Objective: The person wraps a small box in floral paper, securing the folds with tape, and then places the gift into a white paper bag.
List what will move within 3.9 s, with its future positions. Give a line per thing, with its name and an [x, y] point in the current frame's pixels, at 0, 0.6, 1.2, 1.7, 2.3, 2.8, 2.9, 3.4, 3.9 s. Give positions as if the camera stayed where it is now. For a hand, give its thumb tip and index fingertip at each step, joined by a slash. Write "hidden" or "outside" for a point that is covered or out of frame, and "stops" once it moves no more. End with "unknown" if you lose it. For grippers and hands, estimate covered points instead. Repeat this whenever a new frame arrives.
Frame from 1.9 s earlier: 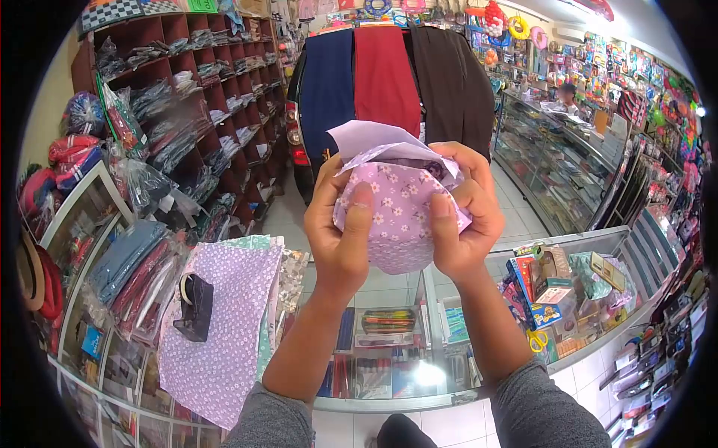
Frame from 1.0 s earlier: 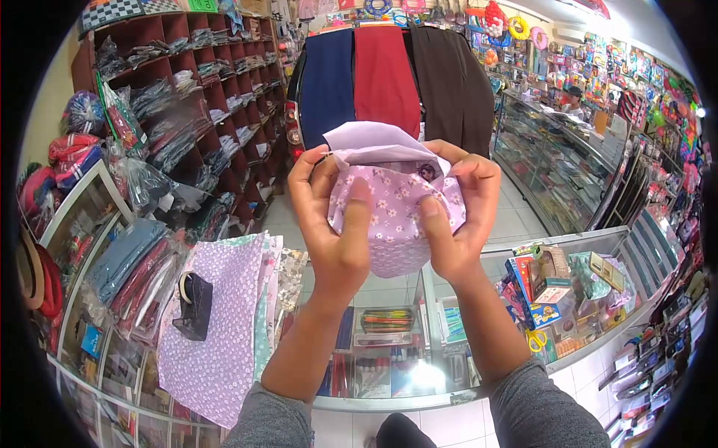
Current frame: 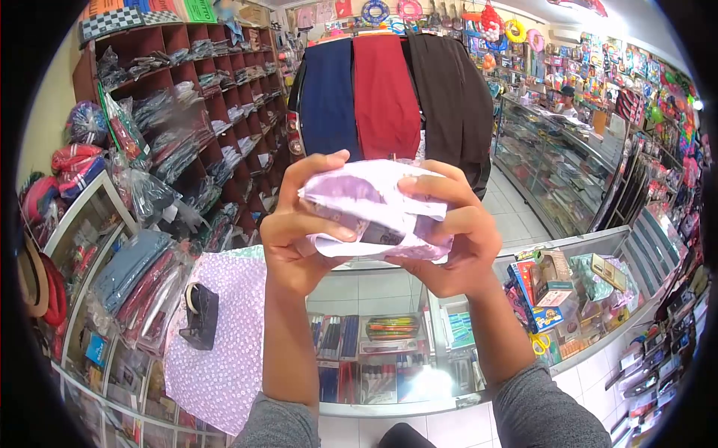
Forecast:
box wrapped in purple floral paper: [376, 211] [373, 222] [371, 205] [376, 226] [395, 220] [362, 218] [351, 222] stops
left hand: [365, 264]/[349, 240] [373, 274]/[349, 213] [281, 250]/[309, 135] [351, 248]/[360, 178] [392, 277]/[376, 225] [345, 253]/[324, 218] [319, 235]/[307, 216] [329, 221]/[313, 216] [324, 221]/[282, 183]
right hand: [388, 254]/[422, 232] [384, 268]/[413, 241] [395, 243]/[401, 236] [408, 251]/[416, 234] [423, 245]/[442, 211] [386, 251]/[392, 235] [372, 257]/[383, 240] [377, 240]/[395, 230] [386, 229]/[411, 180]

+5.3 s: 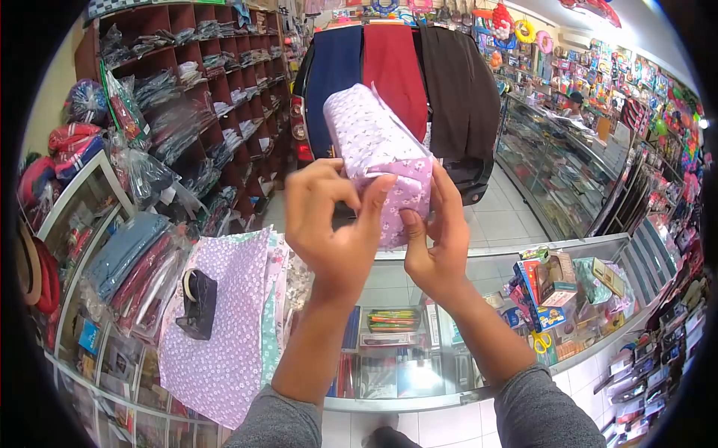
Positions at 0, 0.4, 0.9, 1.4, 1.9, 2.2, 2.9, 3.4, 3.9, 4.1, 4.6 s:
box wrapped in purple floral paper: [379, 159] [433, 123] [425, 113] [410, 160] [349, 203] [399, 249] [457, 306] [462, 310] [464, 288] [429, 260] [438, 265]
left hand: [390, 180]/[351, 196] [439, 205]/[418, 190] [414, 204]/[343, 162] [330, 167]/[335, 166] [287, 177]/[314, 164] [304, 174]/[341, 174] [395, 238]/[391, 171] [413, 246]/[405, 172] [442, 227]/[412, 175] [391, 192]/[367, 161] [429, 293]/[417, 205]
right hand: [403, 209]/[428, 161] [434, 202]/[471, 162] [396, 217]/[439, 167] [385, 244]/[382, 193] [574, 288]/[589, 268] [482, 348]/[455, 306] [440, 333]/[435, 300] [425, 313]/[417, 282] [422, 344]/[417, 314] [427, 371]/[426, 341] [482, 356]/[511, 285]

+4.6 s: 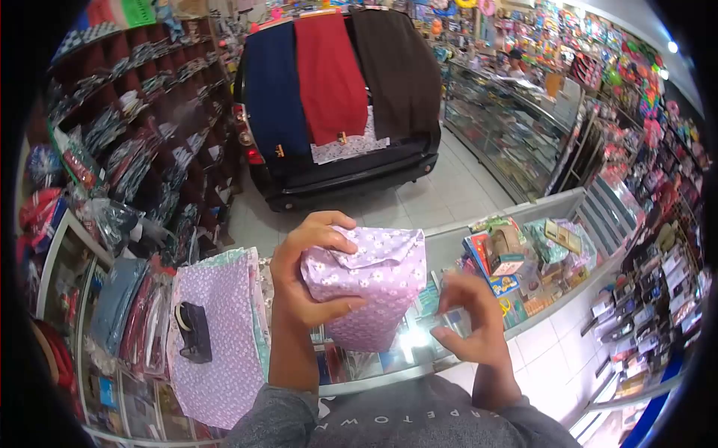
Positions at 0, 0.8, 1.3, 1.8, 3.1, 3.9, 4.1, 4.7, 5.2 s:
box wrapped in purple floral paper: [367, 282] [383, 297] [383, 303] [365, 230] [322, 272] [319, 276] [313, 277] [220, 292] [230, 299]
left hand: [365, 301]/[340, 241] [375, 305]/[371, 276] [394, 300]/[398, 270] [388, 325]/[378, 318] [328, 329]/[340, 309] [325, 325]/[329, 295] [327, 333]/[330, 301] [242, 348]/[232, 323] [250, 350]/[241, 329]
right hand: [428, 338]/[443, 277] [396, 330]/[409, 294] [408, 320]/[420, 303] [439, 248]/[434, 255] [359, 329]/[349, 286] [352, 327]/[345, 305] [353, 323]/[345, 307] [264, 334]/[248, 320] [268, 344]/[262, 318]

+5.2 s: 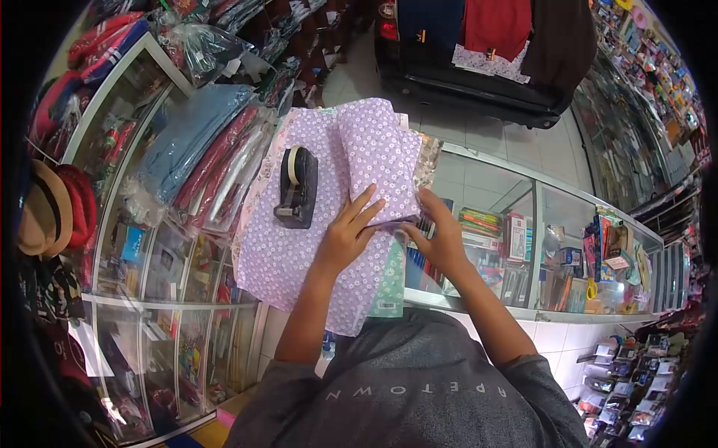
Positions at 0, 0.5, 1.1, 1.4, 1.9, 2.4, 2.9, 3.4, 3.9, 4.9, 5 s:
box wrapped in purple floral paper: [379, 162] [397, 176] [433, 174] [409, 160] [347, 244] [361, 274] [352, 318] [373, 344] [319, 258] [265, 287] [271, 283]
left hand: [374, 230]/[382, 202] [377, 241]/[383, 216] [369, 238]/[382, 251] [350, 225]/[367, 228] [316, 213]/[324, 199] [308, 198]/[319, 184] [236, 235]/[297, 188] [324, 343]/[327, 236] [244, 338]/[197, 271] [281, 297]/[276, 272] [285, 292]/[280, 267]
right hand: [403, 229]/[415, 198] [398, 246]/[393, 208] [385, 250]/[386, 231] [374, 260]/[368, 249] [419, 394]/[421, 381] [378, 371]/[385, 362] unknown

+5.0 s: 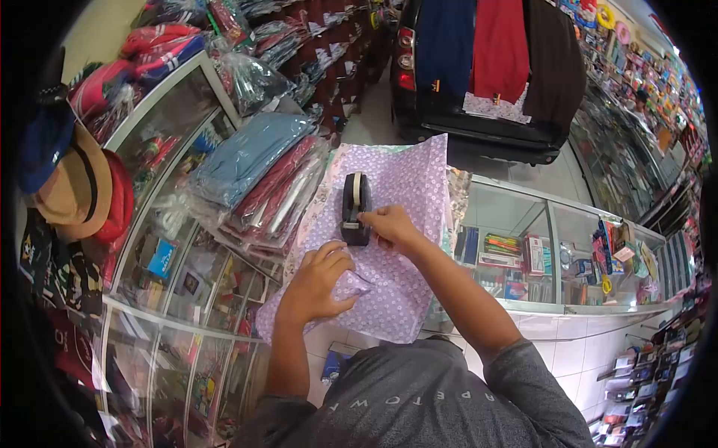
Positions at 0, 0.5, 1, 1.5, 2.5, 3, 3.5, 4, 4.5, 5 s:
box wrapped in purple floral paper: [340, 288] [342, 283] [345, 280] [343, 280] [446, 275] [536, 196] [559, 206] [553, 202] [554, 200] [559, 212]
piece of clear tape: hidden hidden [347, 227] [349, 241] hidden hidden hidden [587, 205] [576, 230] [564, 243]
left hand: [353, 297]/[352, 271] [357, 290]/[352, 265] [358, 288]/[353, 265] [356, 289]/[352, 265] [448, 323]/[448, 282] [538, 260]/[559, 248] [559, 241]/[574, 232] [544, 243]/[563, 236] [547, 243]/[562, 227] [548, 243]/[567, 222]
right hand: [360, 213]/[364, 225] [346, 219]/[360, 224] [341, 212]/[344, 224] [353, 240]/[357, 251] [442, 274]/[437, 203] [560, 239]/[575, 197] [563, 239]/[575, 228] [589, 211]/[589, 205] [577, 223]/[573, 217] [571, 239]/[562, 246]

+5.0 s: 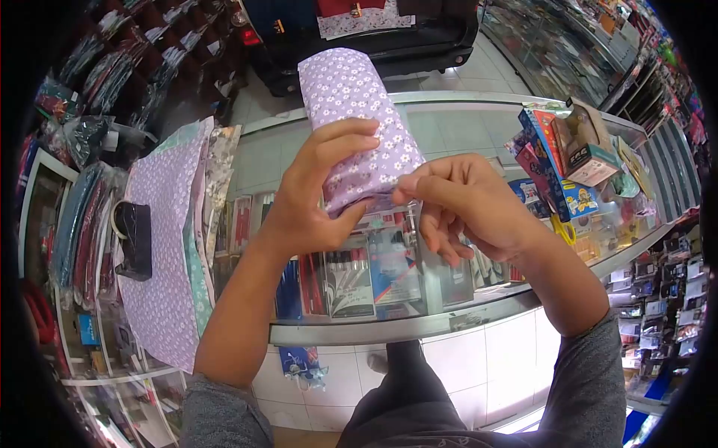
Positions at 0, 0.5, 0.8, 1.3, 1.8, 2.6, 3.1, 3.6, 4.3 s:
piece of clear tape: [395, 195] [387, 208] [391, 204] [393, 202] [392, 205] [396, 208] [395, 201] [391, 199] [390, 196]
left hand: [367, 200]/[374, 144] [383, 207]/[395, 174] [379, 207]/[396, 180] [378, 209]/[392, 190] [378, 211]/[391, 189] [372, 210]/[392, 192] [369, 208]/[387, 186] [373, 209]/[382, 192] [372, 212]/[380, 193]
right hand: [410, 182]/[399, 201] [399, 203]/[388, 225] [398, 203]/[390, 224] [399, 200]/[387, 221] [401, 210]/[386, 226] [396, 218]/[392, 237] [404, 222]/[393, 245] [387, 217]/[396, 174] [391, 206]/[394, 197]

